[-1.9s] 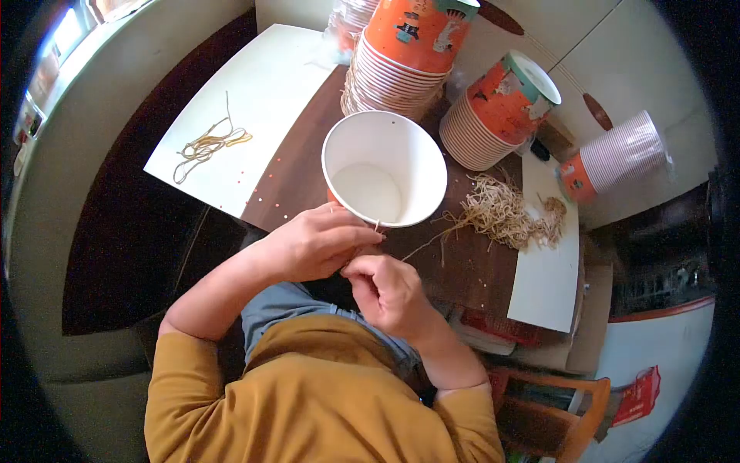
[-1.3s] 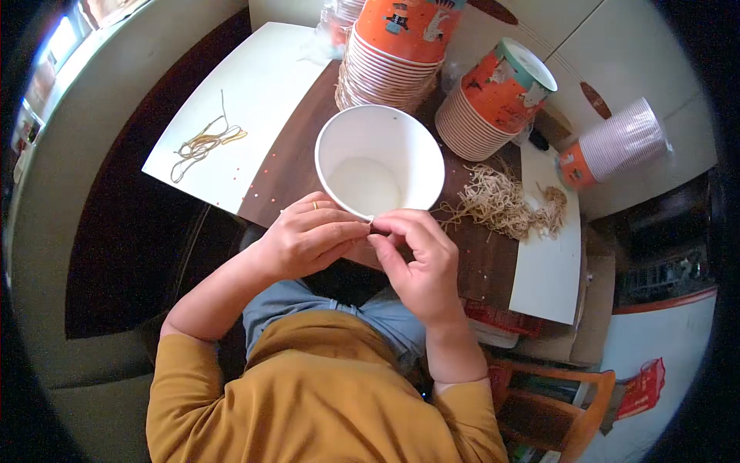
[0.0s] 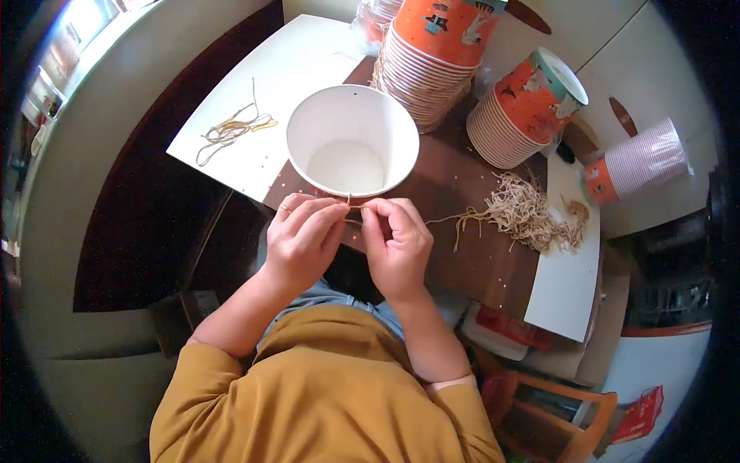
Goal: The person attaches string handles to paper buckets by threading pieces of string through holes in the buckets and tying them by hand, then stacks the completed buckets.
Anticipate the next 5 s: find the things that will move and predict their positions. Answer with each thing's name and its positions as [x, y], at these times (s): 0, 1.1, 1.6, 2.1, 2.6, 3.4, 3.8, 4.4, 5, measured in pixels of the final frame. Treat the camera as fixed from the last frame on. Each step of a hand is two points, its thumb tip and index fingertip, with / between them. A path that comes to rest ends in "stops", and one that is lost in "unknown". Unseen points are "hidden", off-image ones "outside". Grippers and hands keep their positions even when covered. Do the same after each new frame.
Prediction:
orange paper bucket with white inside: [351, 144] [349, 145] [350, 147] [348, 147] [346, 140] [365, 152] [368, 155] [411, 184] [415, 161]
piece of tan string: [354, 210] [352, 218] [355, 215] [355, 218] [352, 234] [366, 222] [379, 264] [446, 196] [439, 187]
left hand: [339, 216]/[343, 207] [338, 218]/[341, 207] [343, 218]/[347, 204] [343, 219]/[347, 212] [339, 218]/[340, 211] [360, 246]/[356, 246] [349, 317]/[323, 315] [437, 159]/[413, 181] [412, 155]/[389, 181]
right hand: [368, 209]/[371, 205] [363, 208]/[356, 201] [365, 209]/[356, 204] [365, 208]/[356, 203] [377, 203]/[382, 195] [379, 228]/[391, 201] [399, 217]/[402, 212] [418, 175]/[395, 157] [384, 167]/[376, 115]

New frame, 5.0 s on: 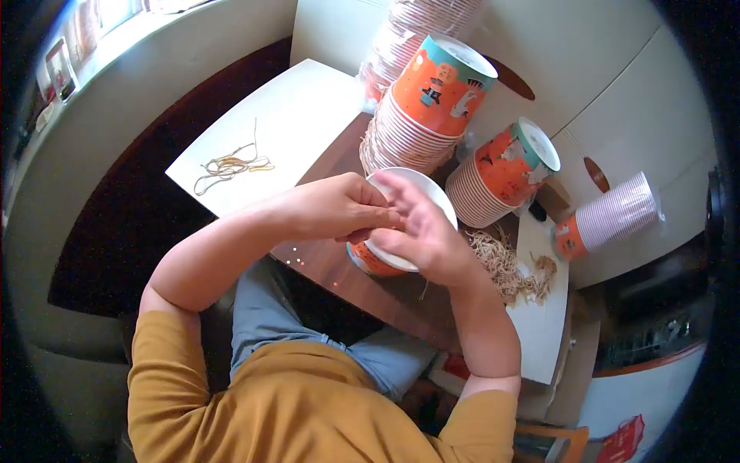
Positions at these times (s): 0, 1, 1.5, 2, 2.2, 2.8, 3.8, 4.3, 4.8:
orange paper bucket with white inside: [399, 226] [406, 236] [406, 239] [407, 239] [408, 238] [408, 239] [417, 237] [407, 249] [413, 242]
piece of tan string: [416, 249] [406, 259] [402, 260] [401, 260] [401, 260] [399, 259] [397, 271] [378, 241] [373, 243]
left hand: [397, 221]/[375, 241] [354, 221]/[362, 210] [351, 211]/[360, 202] [355, 210]/[363, 201] [355, 211]/[363, 202] [356, 211]/[363, 203] [380, 244]/[382, 253] [373, 255]/[373, 259] [372, 250]/[373, 254]
right hand: [375, 232]/[371, 184] [385, 215]/[384, 222] [378, 212]/[377, 218] [378, 211]/[377, 217] [378, 211]/[378, 218] [371, 209]/[370, 215] [405, 287]/[411, 278] [424, 220]/[431, 213] [378, 263]/[381, 254]

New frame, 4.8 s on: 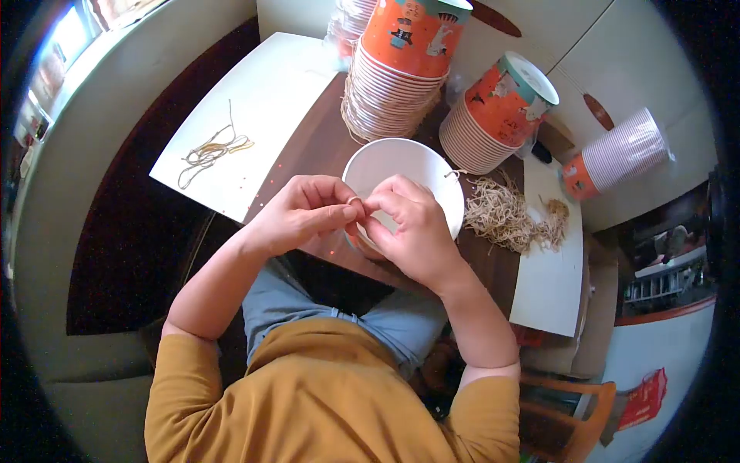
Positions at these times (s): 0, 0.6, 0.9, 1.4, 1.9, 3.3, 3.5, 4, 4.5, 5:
orange paper bucket with white inside: [401, 194] [394, 197] [396, 194] [393, 197] [392, 194] [342, 160] [335, 158] stops
piece of tan string: [356, 201] [358, 217] [358, 219] [357, 228] [358, 227] [337, 210] [330, 201] [323, 171] [335, 177] [334, 178]
left hand: [354, 210]/[358, 214] [353, 221]/[351, 220] [352, 225]/[349, 222] [351, 235]/[348, 231] [346, 238]/[344, 230] [334, 223]/[332, 217] [332, 218]/[330, 213] [335, 219]/[331, 213] [336, 223]/[334, 217] [336, 228]/[334, 218]
right hand: [366, 224]/[368, 213] [381, 243]/[379, 223] [368, 229]/[366, 216] [367, 249]/[368, 234] [372, 235]/[379, 231] [347, 220]/[336, 214] [353, 218]/[339, 209] stops

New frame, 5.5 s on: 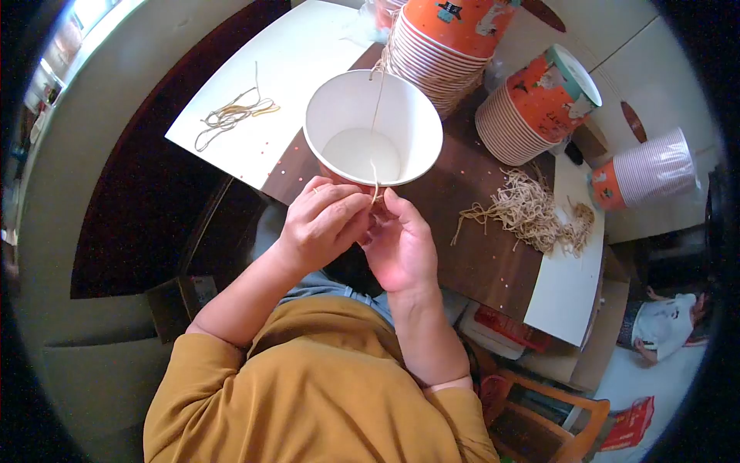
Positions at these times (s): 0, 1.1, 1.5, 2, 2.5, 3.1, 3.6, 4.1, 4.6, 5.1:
orange paper bucket with white inside: [371, 131] [396, 122] [382, 126] [419, 134] [401, 144] hidden outside outside stops
piece of tan string: [372, 150] [411, 138] [387, 162] [411, 157] [402, 146] [396, 168] hidden hidden hidden hidden
orange paper bucket with white inside: [554, 94] [554, 94] [554, 94] [554, 94] [554, 94] [554, 94] [554, 94] [555, 88] [559, 96] [583, 85]
left hand: [364, 207]/[368, 197] [373, 184]/[372, 179] [372, 183]/[364, 184] [340, 164]/[343, 177] [332, 221]/[338, 220] [391, 66]/outside outside [560, 315]/[593, 268] unknown
right hand: [391, 191]/[377, 187] [387, 195]/[407, 174] [359, 193]/[373, 184] [366, 182]/[379, 178] [437, 133]/[448, 110] [623, 90]/[581, 4] outside [570, 99]/[597, 83] [590, 67]/[598, 62] [606, 76]/[613, 73]

